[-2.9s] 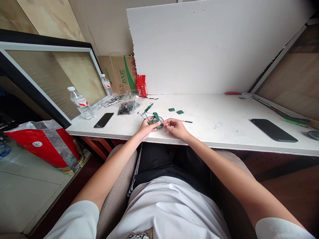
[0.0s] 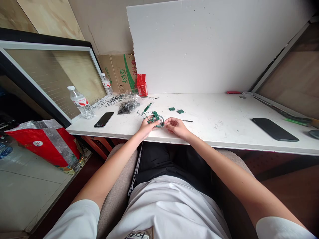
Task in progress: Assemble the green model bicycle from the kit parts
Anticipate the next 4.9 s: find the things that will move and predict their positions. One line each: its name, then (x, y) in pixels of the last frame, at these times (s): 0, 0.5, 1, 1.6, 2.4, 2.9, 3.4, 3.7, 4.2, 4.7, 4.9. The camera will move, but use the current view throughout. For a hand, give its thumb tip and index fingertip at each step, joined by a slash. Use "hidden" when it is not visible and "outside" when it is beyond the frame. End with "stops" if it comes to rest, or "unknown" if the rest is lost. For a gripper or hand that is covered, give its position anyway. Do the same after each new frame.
left hand: (161, 121)/(157, 117) (161, 121)/(157, 117) (161, 121)/(157, 117) (164, 126)/(157, 116) stops

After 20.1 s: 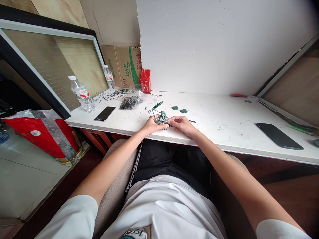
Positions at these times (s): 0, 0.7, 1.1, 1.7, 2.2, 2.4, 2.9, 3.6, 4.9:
small black screwdriver: (192, 121) (192, 121) (191, 120) (188, 108) (180, 110) (180, 111) (182, 111) (184, 110) (179, 112)
right hand: (169, 121)/(168, 124) (180, 113)/(181, 116) (192, 122)/(192, 123) (183, 108)/(182, 113) (175, 108)/(175, 112) (175, 109)/(175, 112) (175, 110)/(174, 112) (174, 111)/(174, 113) (173, 113)/(173, 116)

